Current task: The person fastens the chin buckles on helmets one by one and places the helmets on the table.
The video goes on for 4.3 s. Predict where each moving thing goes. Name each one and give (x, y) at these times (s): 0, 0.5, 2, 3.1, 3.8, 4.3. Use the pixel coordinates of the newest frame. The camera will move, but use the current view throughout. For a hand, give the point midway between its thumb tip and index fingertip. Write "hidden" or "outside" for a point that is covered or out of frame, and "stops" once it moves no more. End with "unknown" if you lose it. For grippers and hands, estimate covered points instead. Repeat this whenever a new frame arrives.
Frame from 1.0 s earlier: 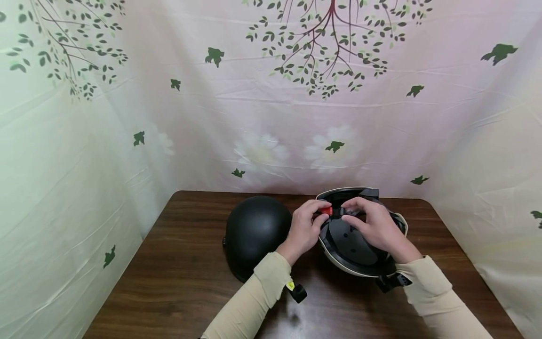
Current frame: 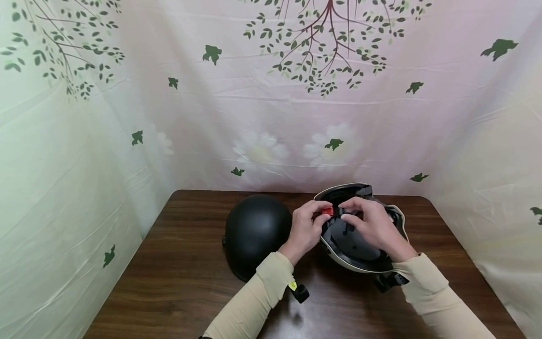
left hand: (337, 211) (338, 212) (338, 211) (336, 221) (335, 227) (334, 229)
right hand: (346, 213) (343, 214) (353, 219) (393, 214) (400, 225) (401, 227)

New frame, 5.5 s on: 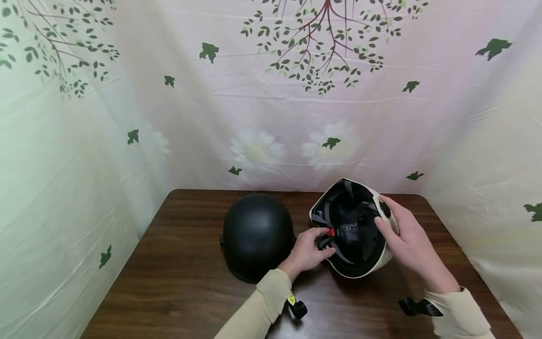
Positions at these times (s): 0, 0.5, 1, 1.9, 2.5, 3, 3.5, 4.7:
left hand: (337, 241) (336, 242) (333, 236) (371, 208) (376, 209) (367, 202) (349, 198) (329, 208)

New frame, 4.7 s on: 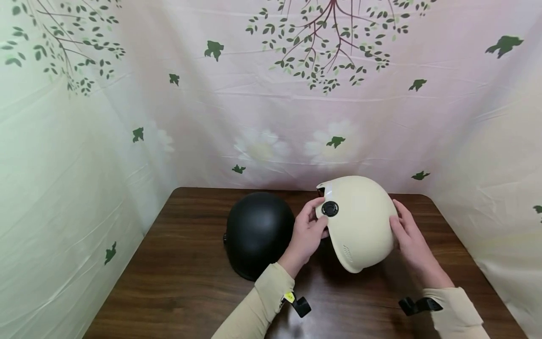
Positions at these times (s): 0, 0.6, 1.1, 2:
cream white helmet: (358, 222) (356, 225) (355, 229) (349, 238)
left hand: (333, 208) (336, 215) (338, 226) (338, 233)
right hand: (400, 209) (392, 211) (385, 215) (376, 226)

